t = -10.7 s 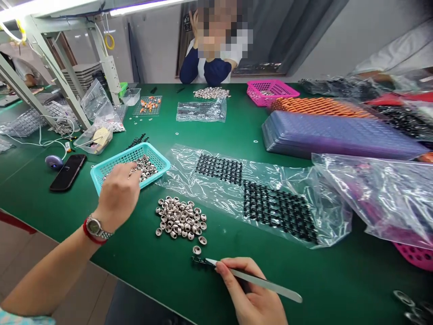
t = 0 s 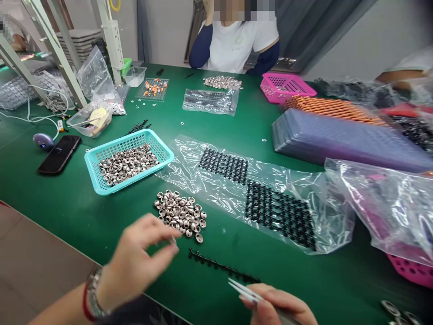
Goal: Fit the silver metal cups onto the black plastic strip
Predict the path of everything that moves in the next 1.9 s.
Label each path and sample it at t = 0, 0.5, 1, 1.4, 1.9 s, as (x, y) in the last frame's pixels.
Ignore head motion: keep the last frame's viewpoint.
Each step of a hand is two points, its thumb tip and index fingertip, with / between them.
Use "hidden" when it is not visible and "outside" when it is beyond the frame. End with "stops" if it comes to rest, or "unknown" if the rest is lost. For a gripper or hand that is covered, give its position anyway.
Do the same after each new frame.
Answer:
metal tweezers with white tips: hidden (265, 291) (273, 299) (281, 306) (260, 292)
left hand: (167, 242)/(177, 233) (203, 232)/(207, 223) (191, 202)/(194, 203) (195, 207)/(199, 209) (194, 277)/(195, 283)

